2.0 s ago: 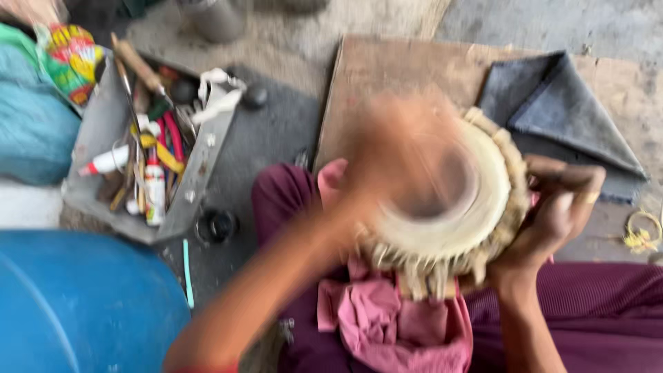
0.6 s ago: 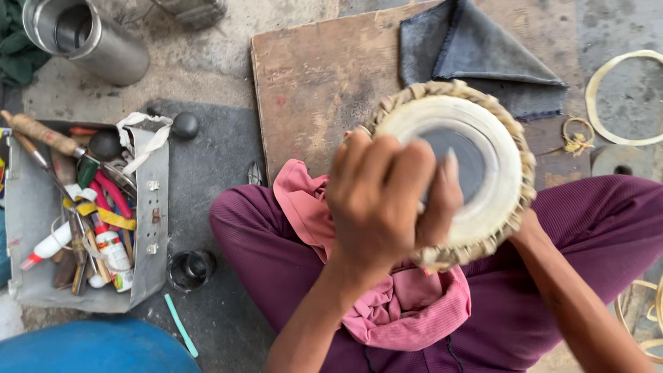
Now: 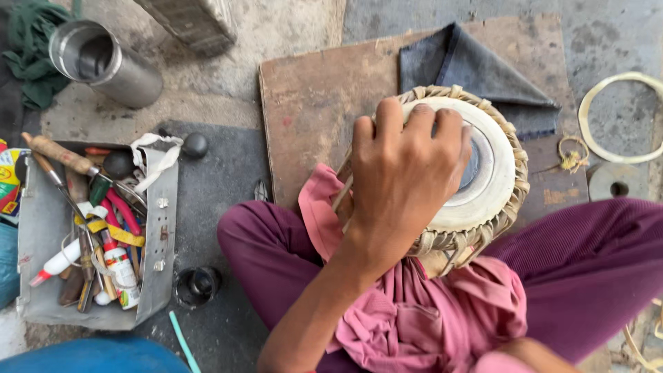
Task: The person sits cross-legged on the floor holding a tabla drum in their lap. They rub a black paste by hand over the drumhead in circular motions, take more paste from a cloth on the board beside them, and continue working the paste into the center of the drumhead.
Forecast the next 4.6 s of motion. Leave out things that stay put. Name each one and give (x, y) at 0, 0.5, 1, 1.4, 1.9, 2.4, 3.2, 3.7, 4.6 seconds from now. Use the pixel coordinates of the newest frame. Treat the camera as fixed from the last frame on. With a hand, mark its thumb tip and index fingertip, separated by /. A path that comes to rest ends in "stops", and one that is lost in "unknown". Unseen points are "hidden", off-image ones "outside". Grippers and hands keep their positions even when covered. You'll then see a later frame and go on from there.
tabla drum: (440, 176) (440, 197) (460, 215) stops
black polishing stone: hidden (416, 171) (506, 217) (572, 251) (645, 289) (583, 311) (564, 330) outside (542, 302)
pink cloth: (430, 316) (452, 339) (454, 340) (482, 322) stops
left hand: (463, 131)/(434, 129) (474, 176)/(445, 179) (476, 205)/(461, 209) (407, 253)/(426, 219) (443, 275)/(426, 220) (533, 281)/(494, 194) (524, 366)/(528, 345) (536, 368)/(537, 342) (542, 359)/(488, 281)
right hand: (474, 288)/(473, 266) (516, 252)/(511, 221) (513, 336)/(489, 300) (520, 279)/(522, 251) (646, 263)/(611, 261) (604, 287)/(594, 292) (650, 248)/(628, 276) outside (628, 202)/(614, 239)

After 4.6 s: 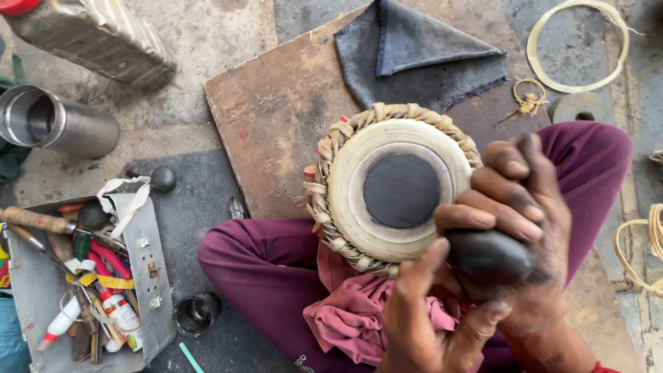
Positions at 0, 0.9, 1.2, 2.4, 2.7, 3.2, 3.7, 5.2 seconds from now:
tabla drum: (399, 190) (398, 190) (405, 172) (430, 159) (437, 148) (440, 141) (439, 131) (422, 126)
black polishing stone: (488, 257) (458, 218) hidden hidden hidden hidden hidden hidden
left hand: (497, 311)/(436, 249) (367, 249)/(344, 204) (378, 231)/(378, 181) (406, 207)/(404, 161) (409, 193)/(405, 148) (413, 175)/(380, 151) (402, 155)/(375, 133) (395, 156)/(368, 143)
right hand: (544, 144)/(535, 184) (411, 221)/(413, 187) (422, 151)/(430, 132) (465, 117)/(465, 100) (451, 121)/(453, 100) (415, 77)/(428, 72) (400, 74)/(412, 72) (390, 65)/(390, 59)

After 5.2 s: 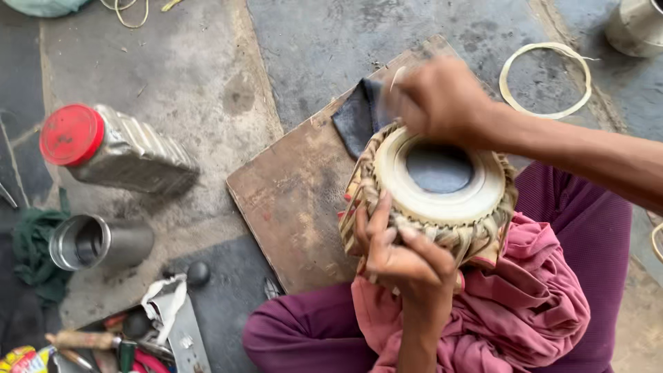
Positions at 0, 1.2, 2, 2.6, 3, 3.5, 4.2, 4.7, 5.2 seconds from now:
tabla drum: (435, 192) (426, 185) (420, 197) (402, 221) (427, 238) (432, 249) (442, 262) (430, 259) (420, 257)
black polishing stone: hidden hidden hidden hidden (456, 146) (434, 163) (430, 165) (425, 166) (422, 165)
left hand: (418, 222)/(391, 215) (400, 228)/(376, 237) (381, 214)/(366, 222) (330, 258)/(324, 257) (363, 303)/(352, 300) (382, 337)/(383, 288) (421, 311)/(409, 261) (456, 283)/(408, 240) (470, 326)/(452, 290)
right hand: (393, 143)/(391, 137) (376, 108)/(396, 107) (361, 103)/(398, 117) (350, 135)/(385, 133) (461, 91)/(459, 122) (448, 108)/(440, 132) (441, 109)/(433, 136) (436, 107)/(426, 137) (434, 107)/(423, 137)

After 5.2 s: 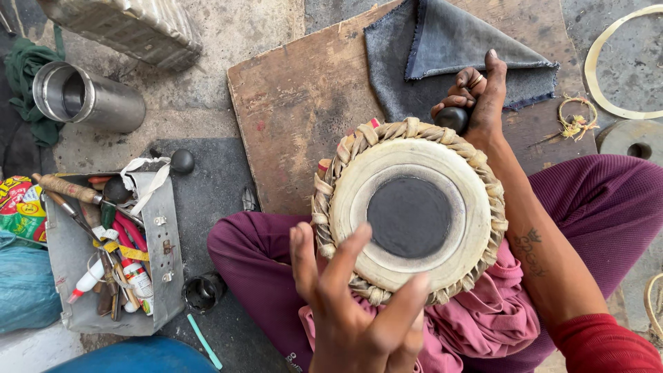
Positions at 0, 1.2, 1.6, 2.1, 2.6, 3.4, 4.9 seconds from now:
tabla drum: (409, 214) (422, 222) (419, 226) (423, 231) (424, 229) (425, 223) (418, 217)
black polishing stone: (452, 119) (455, 122) (577, 169) hidden hidden hidden hidden
left hand: (418, 312)/(415, 272) (334, 205)/(306, 155) (387, 207)/(365, 139) (389, 208)/(371, 143) (385, 200)/(371, 143) (377, 189)/(369, 139) (344, 165)/(359, 135)
right hand: (496, 51)/(467, 85) (512, 53)/(476, 90) outside/(617, 119) (509, 197)/(491, 197) (415, 313)/(426, 277) (404, 279)/(407, 250) (366, 259)/(358, 235)

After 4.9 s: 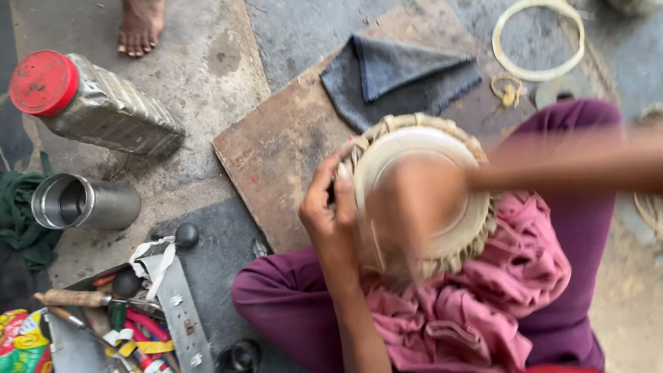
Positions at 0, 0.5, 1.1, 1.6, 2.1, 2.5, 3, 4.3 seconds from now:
tabla drum: (417, 195) (410, 206) (417, 208) (418, 214) (419, 213) (417, 209) (407, 211) (413, 221)
left hand: (341, 172)/(345, 146) (329, 187)/(335, 159) (420, 206)/(341, 166) (397, 184)/(343, 173) (400, 194)/(344, 169) (375, 188)/(341, 167) (366, 187)/(333, 172) (368, 206)/(335, 183)
right hand: (387, 247)/(373, 226) (522, 103)/(524, 84) (508, 342)/(515, 327) (514, 331)/(513, 316) (513, 334)/(522, 328) (506, 331)/(513, 320) (447, 100)/(448, 86) (406, 84)/(394, 74)

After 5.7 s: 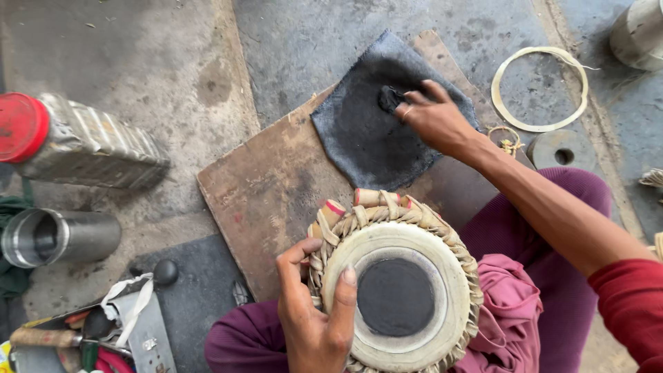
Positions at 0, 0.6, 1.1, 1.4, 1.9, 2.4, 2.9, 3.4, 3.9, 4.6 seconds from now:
left hand: (346, 272)/(316, 241) (348, 272)/(319, 242) (344, 264)/(316, 238) (343, 268)/(316, 240) (345, 275)/(316, 244) (345, 273)/(316, 242) (349, 259)/(313, 236) (348, 261)/(318, 242) (349, 264)/(321, 245) (349, 249)/(324, 238)
right hand: (409, 115)/(395, 108) (403, 128)/(390, 116) (411, 107)/(405, 93) (409, 118)/(390, 98) (410, 116)/(396, 108) (400, 131)/(389, 117) (414, 114)/(396, 102) (403, 129)/(391, 120) (401, 123)/(393, 112) (452, 260)/(438, 237)

